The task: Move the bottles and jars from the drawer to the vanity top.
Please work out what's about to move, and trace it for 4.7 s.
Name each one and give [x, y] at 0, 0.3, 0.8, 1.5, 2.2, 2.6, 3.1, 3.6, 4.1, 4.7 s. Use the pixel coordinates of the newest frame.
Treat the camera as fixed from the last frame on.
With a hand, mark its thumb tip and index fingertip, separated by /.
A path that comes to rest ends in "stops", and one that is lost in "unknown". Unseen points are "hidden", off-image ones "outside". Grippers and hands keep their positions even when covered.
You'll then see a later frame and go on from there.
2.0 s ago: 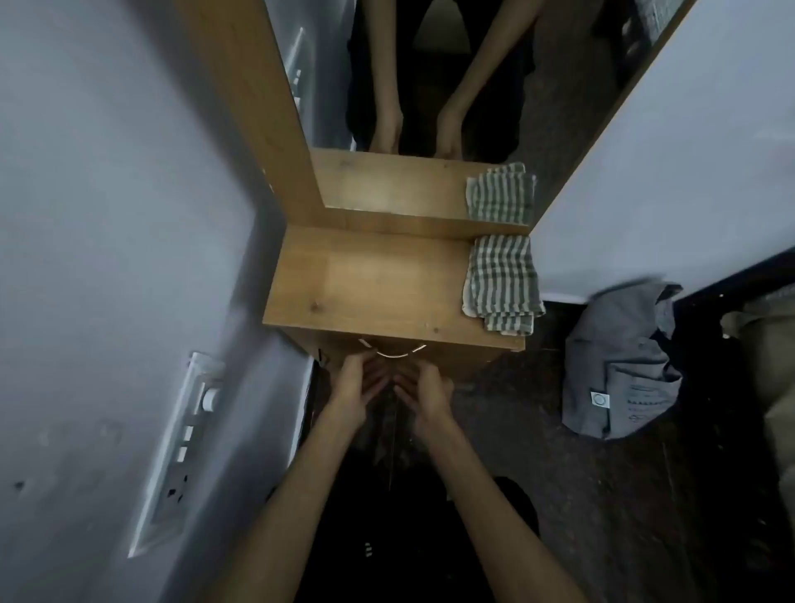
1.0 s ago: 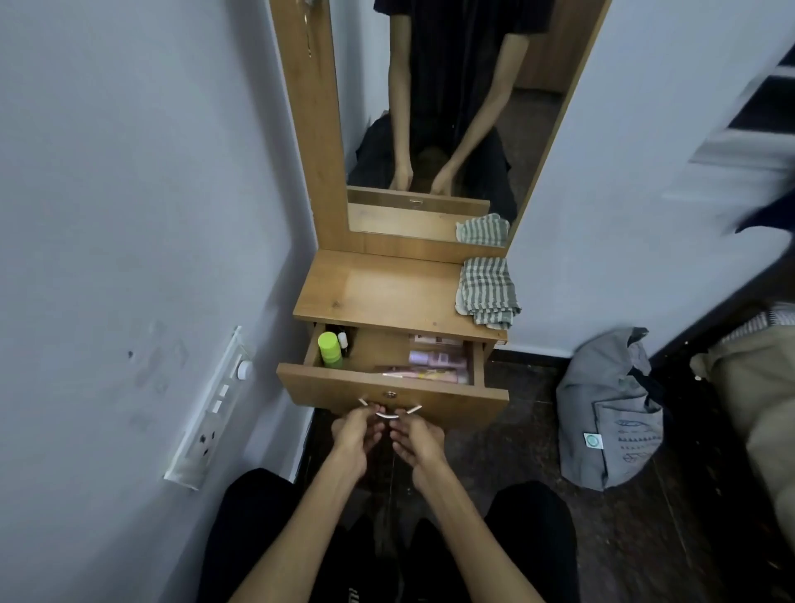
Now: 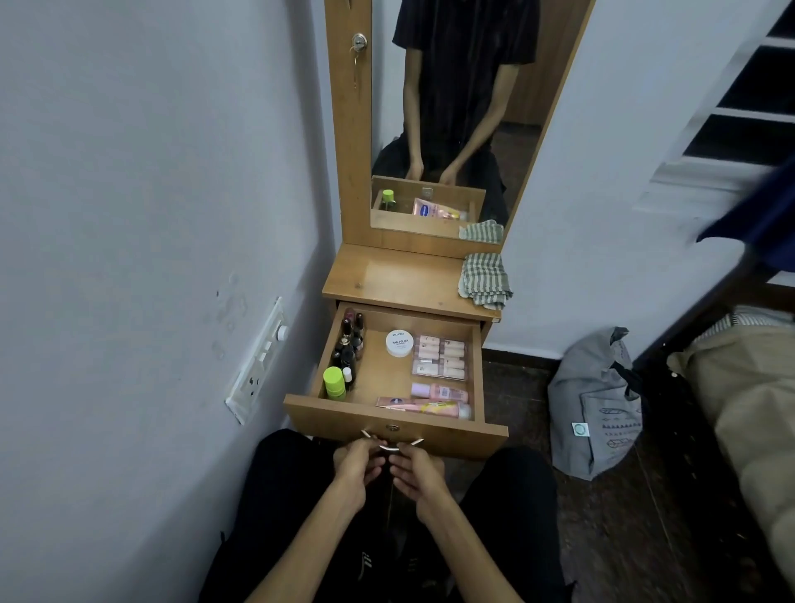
lime green bottle: [334, 383] [334, 383] [333, 375] [331, 381] [334, 382] [339, 363] [342, 289] [345, 243] [352, 234] [352, 235]
small dark bottle with white cap: [348, 378] [348, 378] [348, 378] [345, 370] [355, 373] [365, 354] [370, 292] [370, 246] [365, 237] [365, 239]
left hand: [379, 446]/[381, 445] [354, 418]/[357, 423] [341, 371]/[329, 357] [335, 378]/[332, 371] [343, 383]/[341, 371] [346, 362]/[342, 346] [349, 282]/[343, 270] [348, 235]/[343, 227] [354, 225]/[351, 216] [356, 228]/[340, 214]
right hand: [400, 447]/[394, 451] [397, 438]/[389, 449] [366, 363]/[360, 364] [347, 366]/[348, 362] [354, 371]/[358, 369] [363, 348]/[366, 350] [369, 282]/[371, 283] [370, 238]/[369, 238] [365, 228]/[366, 232] [366, 233]/[369, 238]

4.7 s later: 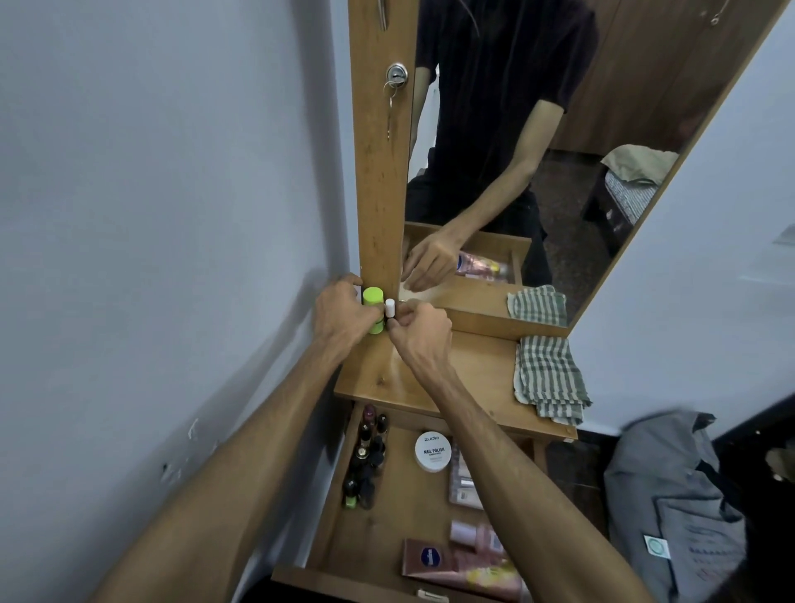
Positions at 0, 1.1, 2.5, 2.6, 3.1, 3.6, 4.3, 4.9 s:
green nail polish with black cap: [350, 495] [345, 488] [364, 330] stops
black cylindrical bottle: [366, 492] [366, 489] [386, 329] stops
left hand: [381, 307]/[360, 287] [354, 497]/[354, 481] [367, 322]/[364, 314] [368, 319]/[364, 311] [370, 322]/[369, 315] [355, 354]/[351, 351] [363, 479]/[357, 471] [370, 477]/[368, 463]
right hand: [393, 315]/[397, 319] [362, 504]/[368, 483] [383, 329]/[388, 329] [383, 327]/[389, 330] [381, 325]/[384, 309] [391, 349]/[394, 335] [378, 472]/[378, 461] [377, 470]/[383, 459]

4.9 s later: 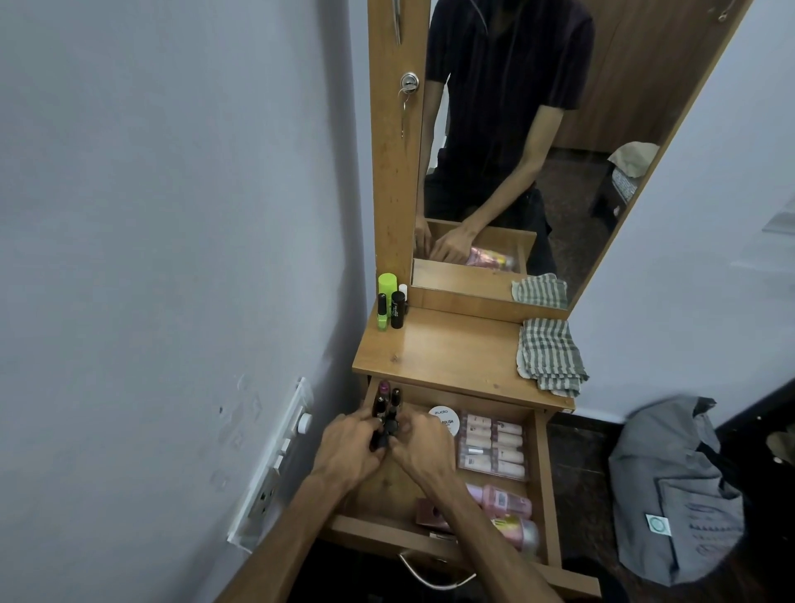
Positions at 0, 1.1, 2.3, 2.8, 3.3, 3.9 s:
brownish nail polish with dark cap: [376, 439] [373, 386] [375, 321] stops
mauve nail polish with dark cap: [390, 428] [404, 380] [396, 319] stops
left hand: [385, 441]/[384, 430] [380, 396]/[374, 384] [380, 328]/[377, 316] [374, 363]/[366, 358] [373, 441]/[372, 426] [370, 443]/[371, 425]
right hand: [392, 436]/[397, 427] [399, 379]/[408, 377] [390, 316]/[401, 314] [402, 370]/[397, 370] [398, 424]/[397, 416] [386, 430]/[383, 419]

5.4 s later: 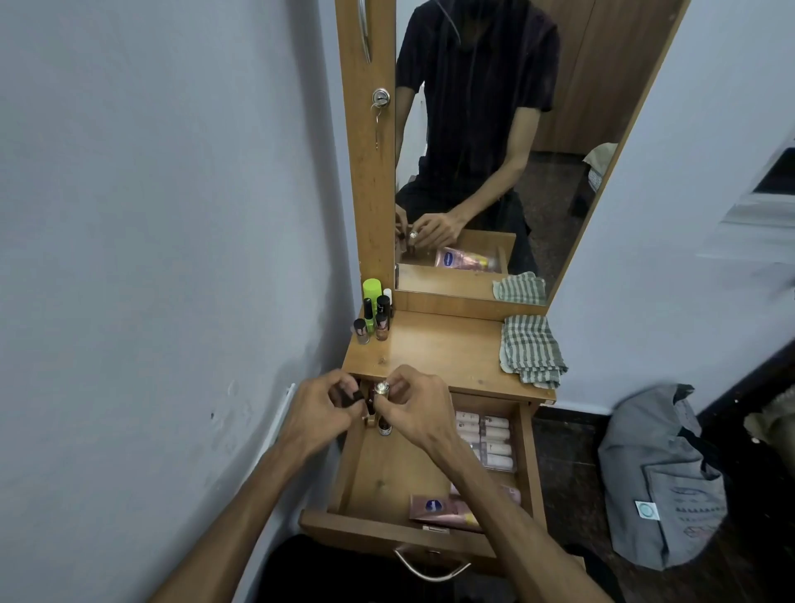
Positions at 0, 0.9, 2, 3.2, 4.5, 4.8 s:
clear nail polish with wide black cap: [355, 398] [360, 330] stops
nail polish with gold cap: [381, 390] [376, 331] stops
gold nail polish with black cap: [370, 415] [370, 415] [370, 406] [377, 401] [352, 345] [353, 347]
labelled nail polish with black cap: [384, 425] [384, 425] [384, 413] [399, 401] [372, 347] [374, 348]
left hand: [363, 408]/[355, 398] [368, 344]/[360, 334] [370, 413]/[367, 401] [375, 390]/[371, 386] [357, 345]/[346, 334] [357, 380]/[353, 384]
right hand: [380, 396]/[388, 390] [371, 334]/[380, 329] [382, 416]/[387, 407] [399, 390]/[403, 391] [374, 346]/[379, 336] [388, 379]/[386, 380]

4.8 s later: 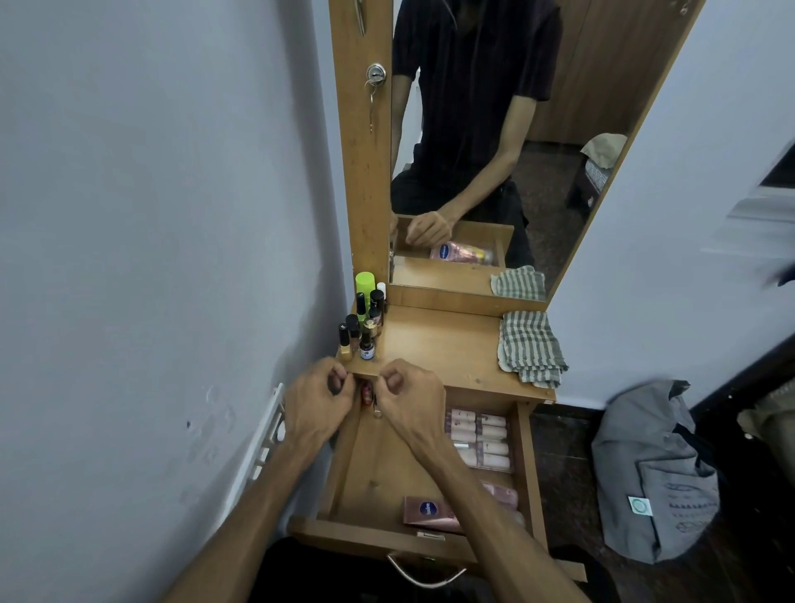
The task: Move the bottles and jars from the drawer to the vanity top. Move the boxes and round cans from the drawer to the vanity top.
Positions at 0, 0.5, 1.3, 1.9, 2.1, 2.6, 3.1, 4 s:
pink nail polish: [368, 394] [367, 389] [354, 396] [354, 349] [355, 347] [359, 348] stops
beige nail polish with black cap: [378, 405] [379, 393] [390, 396] [379, 345] [376, 346] [376, 348] stops
left hand: [349, 379]/[344, 383] [364, 393]/[363, 384] [360, 398]/[349, 394] [362, 354]/[356, 344] [362, 350]/[357, 339] [365, 345]/[354, 337] [362, 392]/[360, 384] [424, 485]/[415, 484]
right hand: [381, 378]/[380, 379] [372, 395]/[380, 389] [390, 389]/[394, 390] [377, 344]/[379, 339] [376, 339]/[379, 335] [376, 345]/[381, 327] [406, 380]/[402, 376] [483, 462]/[485, 445]

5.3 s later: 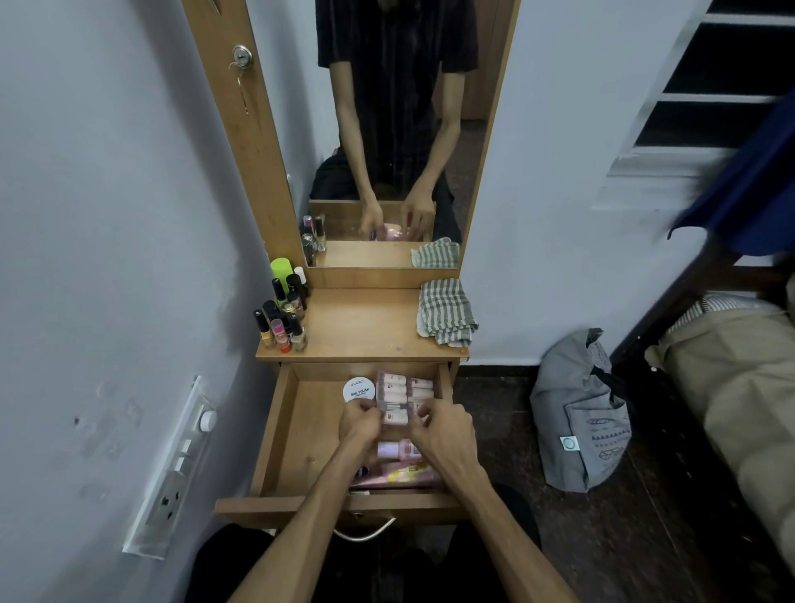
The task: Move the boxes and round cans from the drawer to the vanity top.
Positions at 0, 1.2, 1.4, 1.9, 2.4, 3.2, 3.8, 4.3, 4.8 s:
clear box of pink press-on nails: [405, 399] [356, 320] [352, 310] [342, 301] stops
round white can: [359, 392] [359, 392] [359, 392] [359, 392] [359, 392] [361, 389] [358, 373] [345, 337] [342, 335]
left hand: [379, 416]/[383, 410] [339, 346]/[331, 332] [345, 346]/[346, 331] [348, 338]/[343, 325] [350, 345]/[349, 333] [379, 395]/[349, 378] [376, 386]/[349, 362] [356, 345]/[333, 325] [361, 359]/[350, 353]
right hand: [412, 409]/[418, 416] [386, 327]/[385, 318] [378, 317]/[382, 310] [363, 310]/[367, 307] [373, 319]/[372, 318] [389, 415]/[381, 412] [381, 395]/[375, 387] [385, 398]/[378, 391] [402, 434]/[398, 423]

